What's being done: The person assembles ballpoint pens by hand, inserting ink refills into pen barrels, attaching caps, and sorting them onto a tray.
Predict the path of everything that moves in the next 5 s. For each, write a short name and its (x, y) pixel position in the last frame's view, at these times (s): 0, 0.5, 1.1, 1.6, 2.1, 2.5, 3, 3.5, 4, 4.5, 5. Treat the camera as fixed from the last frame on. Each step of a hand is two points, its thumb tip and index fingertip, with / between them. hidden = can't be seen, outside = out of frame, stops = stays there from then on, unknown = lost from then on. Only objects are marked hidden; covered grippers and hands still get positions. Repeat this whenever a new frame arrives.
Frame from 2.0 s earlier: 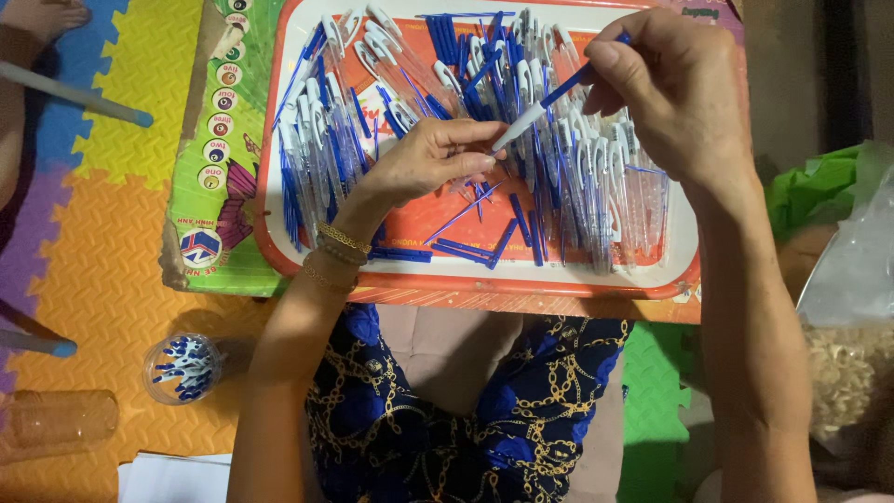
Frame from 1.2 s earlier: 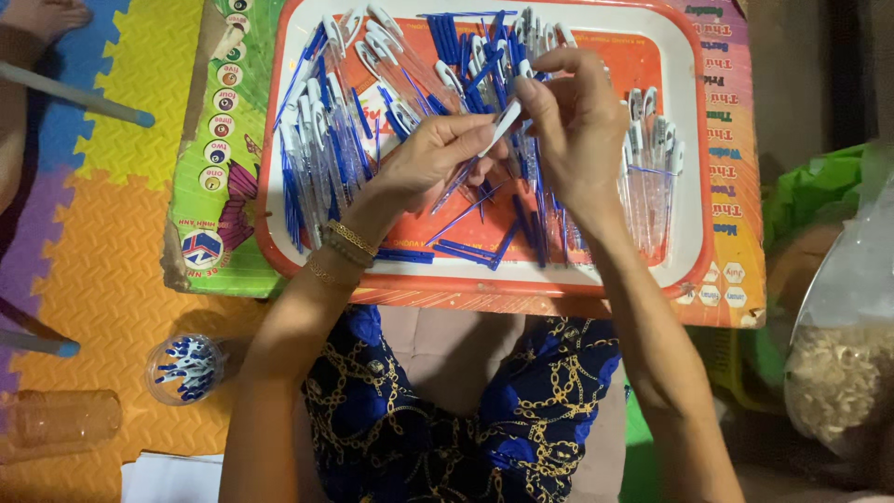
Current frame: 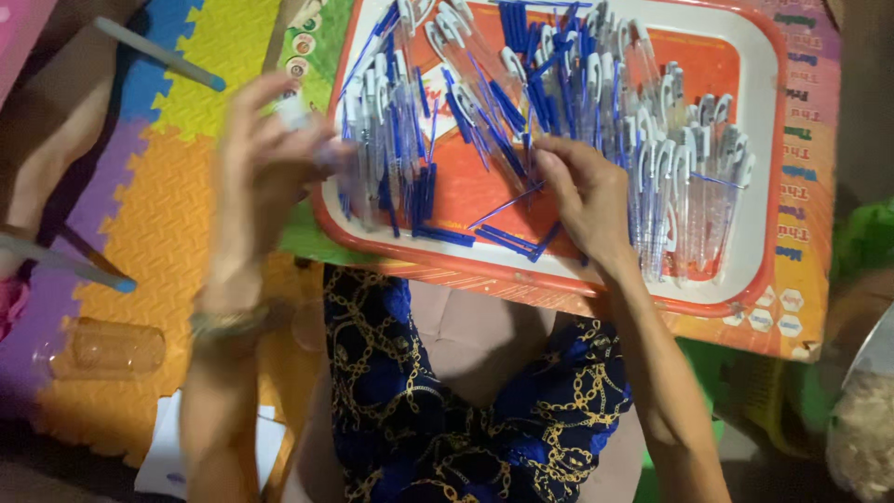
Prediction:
clear pen barrel with white clip: (313, 137) (140, 337) hidden hidden hidden hidden hidden hidden hidden hidden hidden
thin blue ink refill: (508, 205) (508, 205) (508, 205) (497, 202) (491, 142) (366, 86) (357, 88) (405, 82) (448, 85) (454, 86) (465, 83)
left hand: (315, 126)/(294, 71) (123, 328)/(60, 323) (240, 311)/(232, 300) (336, 170)/(334, 146) (485, 144)/(498, 123) (324, 52)/(331, 27) (316, 57)/(323, 33) (366, 48)/(376, 21) (415, 39)/(426, 16) (426, 40)/(434, 12) (452, 36)/outside
right hand: (544, 156)/(535, 144) (550, 159)/(541, 160) (503, 195)/(505, 192) (501, 207)/(510, 198) (494, 158)/(497, 162) (438, 135)/(433, 135) (434, 135)/(442, 138) (492, 141)/(490, 139) (515, 142)/(518, 136) (520, 143)/(523, 138) (512, 163)/(512, 142)

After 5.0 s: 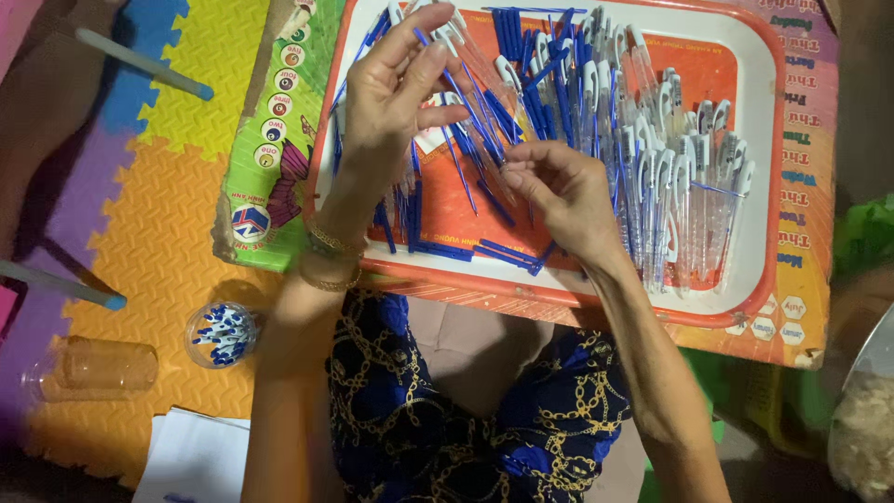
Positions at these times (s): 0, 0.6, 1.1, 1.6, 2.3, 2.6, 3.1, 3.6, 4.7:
thin blue ink refill: (458, 95) (514, 110) (529, 137) (580, 114) (663, 79) (723, 47) (718, 50) (695, 62) hidden
clear pen barrel with white clip: hidden hidden hidden hidden (502, 150) (552, 154) (564, 155) (553, 154) (524, 70)
left hand: (444, 52)/(452, 11) (527, 79)/(542, 37) (544, 101)/(561, 66) (503, 141)/(477, 111) (504, 143)/(522, 93) (558, 155)/(583, 108) (570, 158)/(596, 124) (564, 149)/(590, 126) (534, 46)/(564, 18)
right hand: (508, 176)/(507, 154) (512, 173)/(505, 170) (518, 158)/(521, 164) (563, 126)/(565, 131) (633, 89)/(629, 97) (698, 54)/(693, 61) (695, 58)/(692, 61) (699, 53)/(693, 67) (560, 157)/(550, 150)

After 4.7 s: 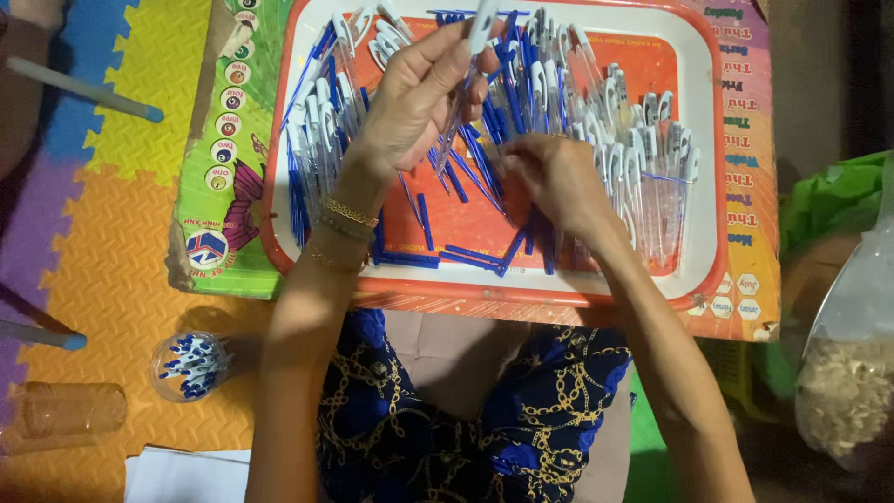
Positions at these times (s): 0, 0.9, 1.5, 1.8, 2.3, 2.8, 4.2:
clear pen barrel with white clip: (464, 80) (412, 74) (421, 73) (457, 108) (486, 143) (489, 148) (490, 155)
short blue pen tube: hidden hidden hidden (538, 99) (599, 73) (592, 86) (589, 78)
left hand: (470, 56)/(497, 26) (393, 24)/outside (413, 41)/(424, 6) (460, 80)/(476, 52) (495, 119)/(513, 102) (499, 124)/(520, 101) (506, 137)/(528, 121)
right hand: (512, 160)/(503, 154) (456, 135)/(454, 135) (449, 149)/(459, 147) (531, 120)/(525, 118) (568, 104)/(559, 108) (557, 119)/(579, 100) (593, 67)/(597, 40)

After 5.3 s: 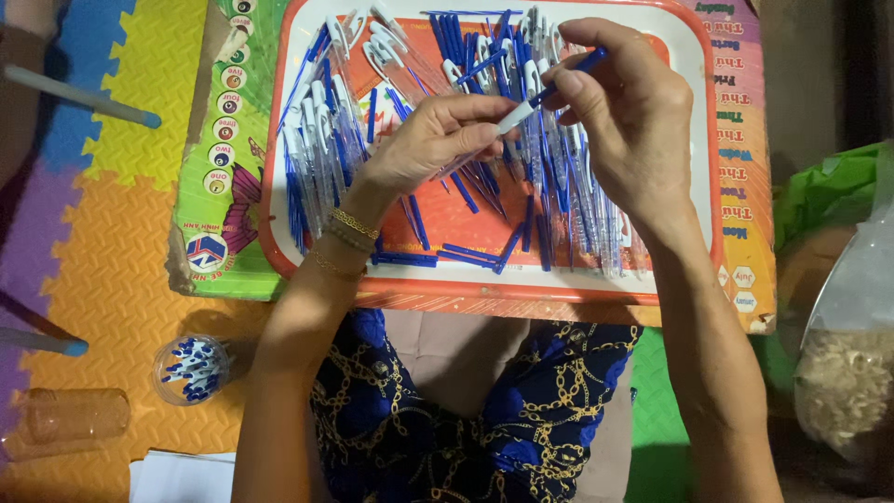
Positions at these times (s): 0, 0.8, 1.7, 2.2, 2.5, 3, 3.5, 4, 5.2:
clear pen barrel with white clip: (485, 142) (489, 146) (489, 158) stops
short blue pen tube: (567, 77) (558, 71) (550, 64) (550, 69) (553, 73) (540, 66) (543, 65) (547, 72) (533, 74)
left hand: (497, 134)/(520, 106) (495, 131)/(522, 112) (498, 131)/(522, 121) (502, 139)/(526, 128) (501, 139)/(523, 130) (498, 135)/(524, 118) stops
right hand: (561, 70)/(564, 33) (552, 65)/(554, 30) (543, 64)/(564, 39) (544, 59)/(575, 40) (550, 69)/(576, 47) (534, 67)/(553, 41) (543, 56)/(556, 37) (554, 64)/(565, 40) (534, 63)/(554, 43)

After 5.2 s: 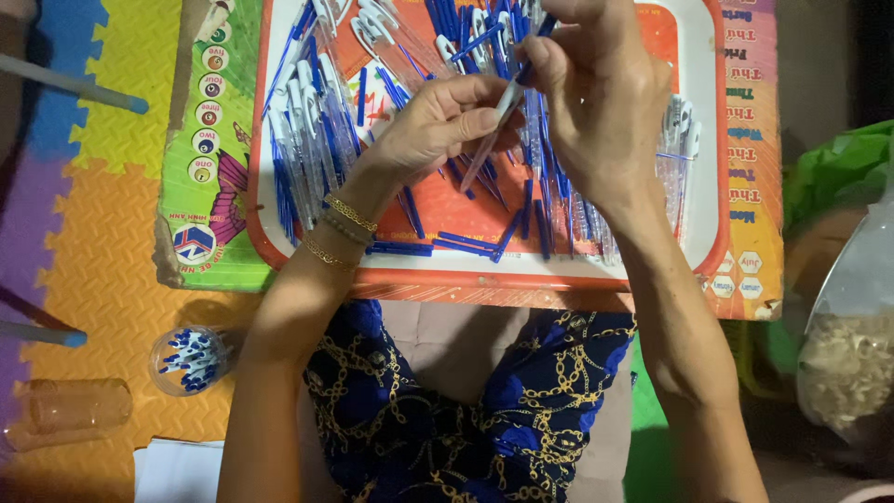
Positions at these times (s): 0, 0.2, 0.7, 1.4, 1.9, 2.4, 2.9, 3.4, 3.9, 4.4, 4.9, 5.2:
clear pen barrel with white clip: (490, 137) (492, 136) (494, 125) (502, 118) (497, 115) (493, 136) (488, 137) (496, 144) (496, 141) (491, 146) (499, 145) (497, 158)
short blue pen tube: (535, 47) (544, 39) (545, 18) (582, 23) (562, 46) (554, 33) (546, 32) (536, 30) (532, 39) (545, 46) stops
left hand: (500, 117)/(522, 97) (499, 110)/(526, 91) (509, 107)/(521, 94) (513, 113)/(532, 100) (510, 115)/(528, 85) (505, 114)/(534, 97) (494, 113)/(523, 117) (497, 117)/(529, 103) (504, 110)/(533, 100) (505, 114)/(526, 115) (505, 112)/(535, 106) (506, 125)/(527, 125)
right hand: (536, 35)/(557, 12) (547, 30)/(562, 10) (553, 1)/outside outside (580, 38)/(598, 12) (556, 27)/outside (551, 22)/outside (539, 21)/outside (539, 34)/(543, 12) (553, 28)/(561, 15) (552, 26)/(560, 7) (545, 32)/(552, 21)

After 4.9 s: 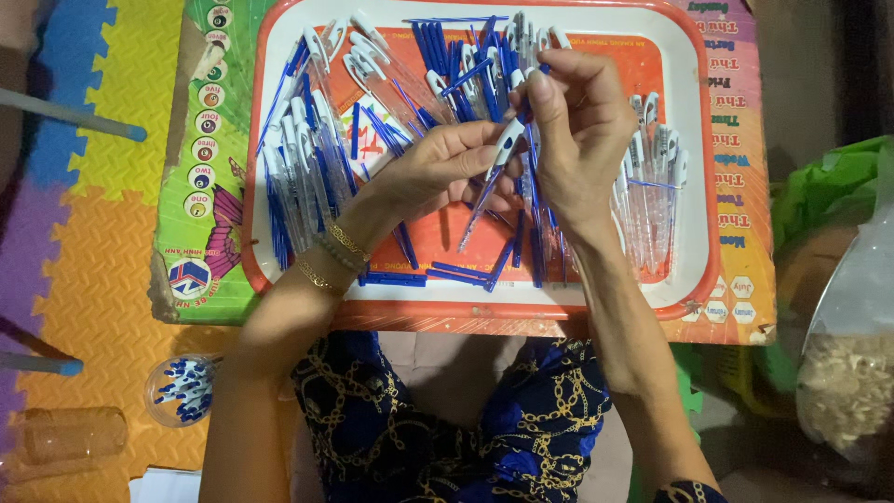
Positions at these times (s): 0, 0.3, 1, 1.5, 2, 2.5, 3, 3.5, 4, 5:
clear pen barrel with white clip: (490, 183) (487, 199) (476, 191) (75, 343) (125, 429) (141, 426) hidden hidden hidden hidden
left hand: (495, 153)/(524, 144) (495, 167)/(517, 164) (489, 150)/(506, 99) (7, 315)/outside (103, 427)/(69, 421) (126, 417)/(70, 426) (189, 400)/(159, 386) (388, 193)/(390, 174) (424, 132)/(426, 118) (440, 185)/(448, 175)
right hand: (537, 78)/(544, 59) (530, 83)/(537, 72) (510, 97)/(491, 105) (497, 99)/(487, 103) (473, 104)/(465, 113) (453, 191)/(450, 179) (461, 202)/(464, 189) (445, 171)/(440, 164) (433, 184)/(429, 174) (466, 160)/(468, 149)

